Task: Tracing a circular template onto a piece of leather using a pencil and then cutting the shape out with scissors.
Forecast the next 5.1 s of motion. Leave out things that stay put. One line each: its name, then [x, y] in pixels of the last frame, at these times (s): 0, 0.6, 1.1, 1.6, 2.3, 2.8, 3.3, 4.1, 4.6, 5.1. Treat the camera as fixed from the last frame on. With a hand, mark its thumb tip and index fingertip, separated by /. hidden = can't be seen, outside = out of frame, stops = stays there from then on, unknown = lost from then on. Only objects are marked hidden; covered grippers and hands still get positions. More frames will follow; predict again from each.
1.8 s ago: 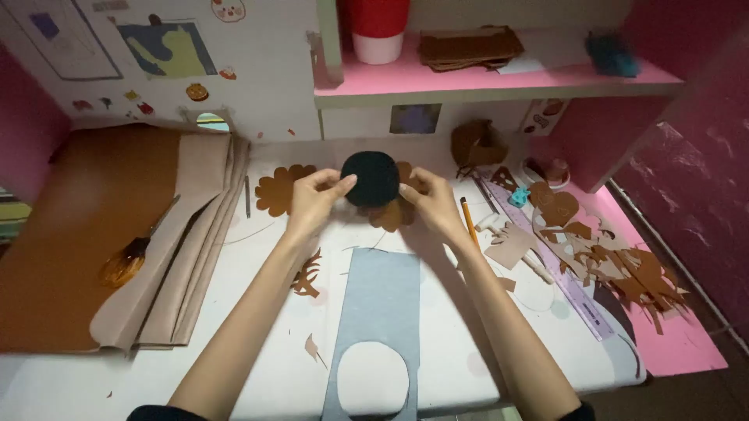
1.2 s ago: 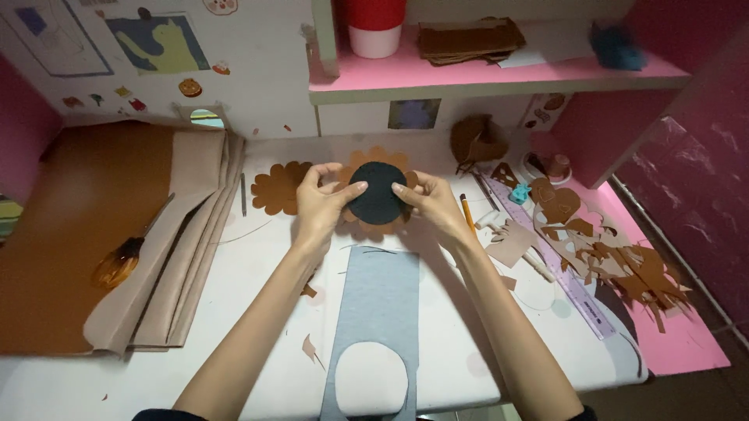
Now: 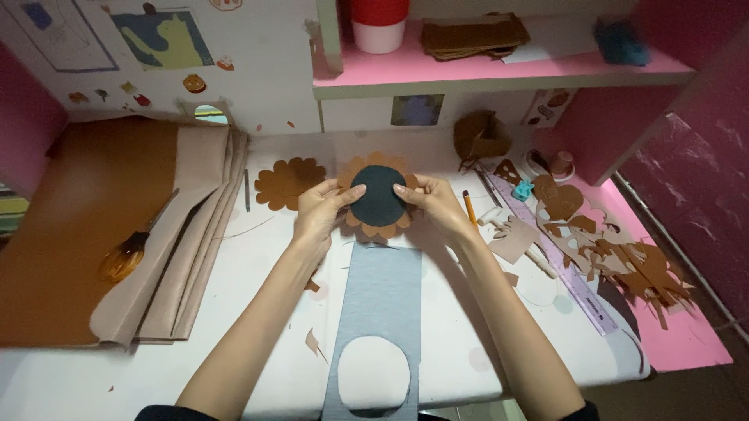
dark leather circle with grey back: [378, 195] [383, 193] [383, 198] [383, 202] [383, 203] [384, 203] [382, 204] [383, 224] [376, 218] [380, 214]
brown leather flower cutout: [377, 196] [387, 196] [384, 201] [387, 204] [387, 206] [385, 206] [382, 206] [382, 224] [375, 219] [380, 214]
left hand: [366, 189]/[353, 182] [338, 175]/[334, 168] [366, 199]/[364, 194] [367, 202]/[366, 201] [366, 204]/[364, 201] [368, 205]/[363, 198] [367, 207]/[363, 201] [304, 180]/[288, 175] [338, 182]/[325, 172] [379, 223]/[367, 209]
right hand: [390, 188]/[388, 187] [400, 188]/[404, 183] [398, 195]/[399, 188] [398, 196]/[399, 190] [399, 197]/[400, 193] [399, 196]/[398, 192] [396, 201]/[396, 195] [396, 217]/[395, 213] [388, 212]/[387, 209] [386, 206]/[386, 200]

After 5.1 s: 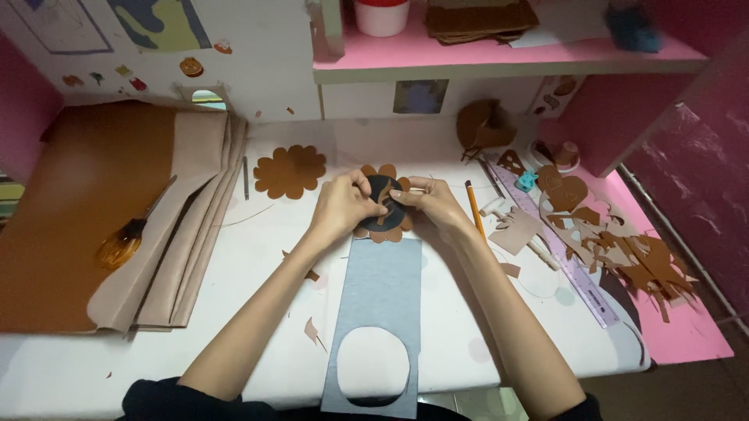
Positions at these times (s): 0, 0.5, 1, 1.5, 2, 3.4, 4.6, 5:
dark leather circle with grey back: [382, 203] [381, 203] [379, 202] [379, 201] [375, 192] [360, 187] [382, 276] [385, 279]
brown leather flower cutout: [382, 203] [381, 203] [379, 202] [378, 201] [375, 192] [362, 190] stops
orange pencil: [476, 214] [476, 214] [476, 214] [476, 214] [476, 214] [478, 230] [471, 321] [445, 314]
left hand: [380, 213]/[369, 199] [384, 215]/[367, 190] [391, 213]/[358, 161] [303, 152]/[255, 141] [368, 193]/[364, 187] [350, 189]/[317, 157] [366, 268]/[362, 267] [369, 271]/[359, 271]
right hand: [388, 196]/[388, 190] [391, 195]/[392, 190] [389, 194]/[390, 191] [393, 195]/[392, 191] [393, 182]/[393, 173] [471, 235]/[483, 233] [420, 297]/[437, 289] [406, 308]/[424, 291]

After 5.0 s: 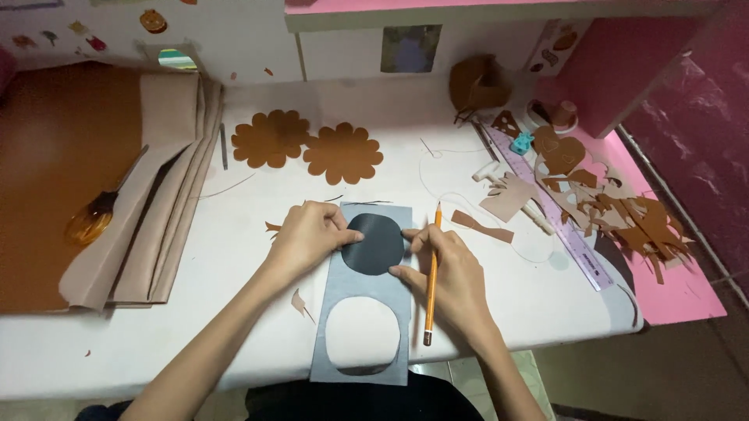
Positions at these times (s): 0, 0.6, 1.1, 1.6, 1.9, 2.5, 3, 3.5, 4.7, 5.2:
dark leather circle with grey back: [372, 243] [371, 243] [373, 243] [372, 242] [373, 243] [373, 243] [371, 243] [368, 240] [401, 226] [406, 225]
orange pencil: [433, 274] [416, 273] [415, 273] [421, 273] [423, 271] [420, 269] [418, 270] [469, 235] [479, 229] [479, 229]
left hand: [356, 236]/[345, 236] [363, 248]/[365, 229] [378, 269]/[364, 226] [373, 269]/[364, 228] [370, 270]/[363, 230] [357, 259]/[351, 218] [353, 255]/[356, 214] [341, 239]/[346, 228] [209, 184]/[216, 165] [85, 231]/[74, 254]
right hand: [394, 272]/[413, 254] [393, 263]/[409, 259] [394, 264]/[411, 262] [396, 267]/[416, 263] [398, 266]/[417, 262] [395, 265]/[415, 263] [397, 262]/[414, 264] [446, 212]/[457, 223] [389, 236]/[399, 228] [397, 231]/[399, 235]

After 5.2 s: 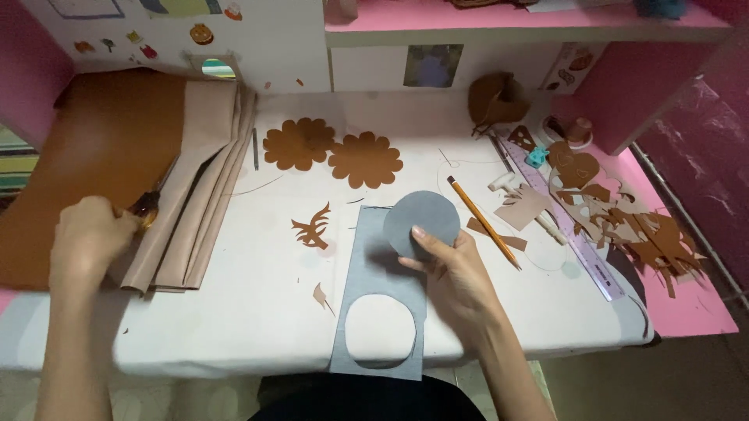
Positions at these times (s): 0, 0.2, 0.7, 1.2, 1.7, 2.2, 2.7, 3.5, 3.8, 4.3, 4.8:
dark leather circle with grey back: [421, 226] [430, 227] [440, 210] [442, 211] [446, 211] [455, 206] [447, 216] [451, 216] [455, 215] [446, 226] [441, 228]
scissors with amber handles: [146, 203] [187, 193] [381, 252] [388, 246] stops
left hand: [126, 220]/[114, 241] [216, 217]/[194, 236] [396, 288]/[386, 261] [399, 278]/[389, 269] [390, 275]/[380, 276] [380, 275]/[372, 282] [387, 279]/[375, 266] [372, 276]/[367, 277] [370, 277]/[371, 273] [380, 280]/[376, 265] [380, 277]/[374, 264]
right hand: [413, 231]/[414, 235] [420, 225]/[423, 212] [430, 204]/[428, 196] [431, 207]/[437, 193] [438, 209]/[439, 203] [446, 199]/[451, 182] [430, 213]/[437, 199] [433, 215]/[439, 204] [436, 216]/[440, 199] [426, 226]/[431, 218] [418, 228]/[425, 222]

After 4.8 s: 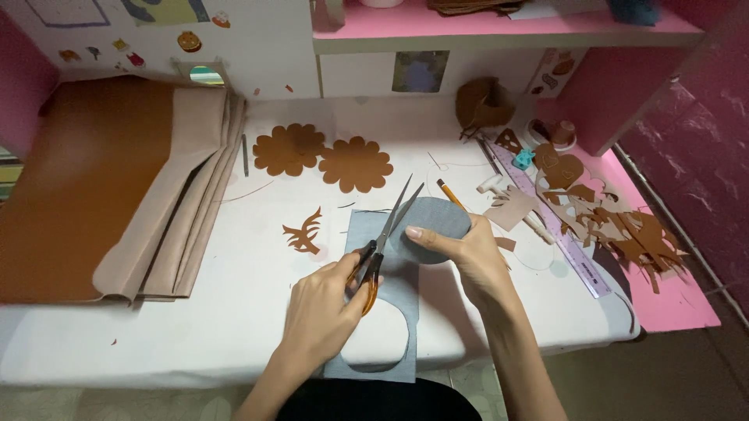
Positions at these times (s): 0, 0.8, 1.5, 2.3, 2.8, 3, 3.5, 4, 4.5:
dark leather circle with grey back: [431, 230] [443, 225] [435, 228] [434, 231] [439, 228] [442, 228] [447, 225] [429, 244] [431, 242]
left hand: [371, 280]/[366, 268] [357, 282]/[358, 282] [371, 285]/[361, 286] [371, 288]/[367, 283] [359, 286]/[358, 285] [360, 285]/[354, 289] [358, 284]/[364, 279] [368, 288]/[359, 290] [357, 288]/[358, 288]
right hand: [408, 231]/[414, 225] [421, 233]/[432, 227] [414, 238]/[429, 237] [413, 241]/[435, 244] [418, 240]/[445, 243] [423, 242]/[439, 240] [429, 239]/[444, 232] [412, 257]/[447, 260] [417, 256]/[436, 250]

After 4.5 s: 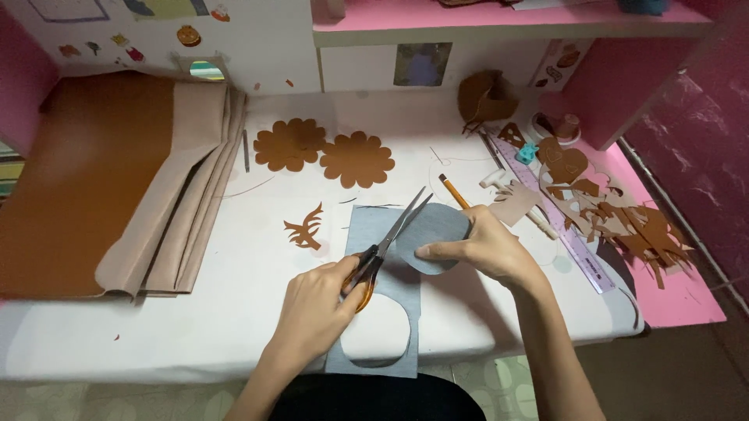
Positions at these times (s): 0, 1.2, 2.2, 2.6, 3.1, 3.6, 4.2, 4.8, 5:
dark leather circle with grey back: [433, 239] [419, 226] [429, 224] [433, 221] [421, 239] [424, 237] [434, 232] [424, 245] [426, 244]
right hand: [418, 252]/[437, 246] [413, 238]/[440, 255] [426, 236]/[432, 242] [431, 231]/[438, 239] [418, 251]/[428, 258] [423, 249]/[428, 255] [433, 243]/[438, 251] [424, 257]/[438, 263] [427, 255]/[424, 255]

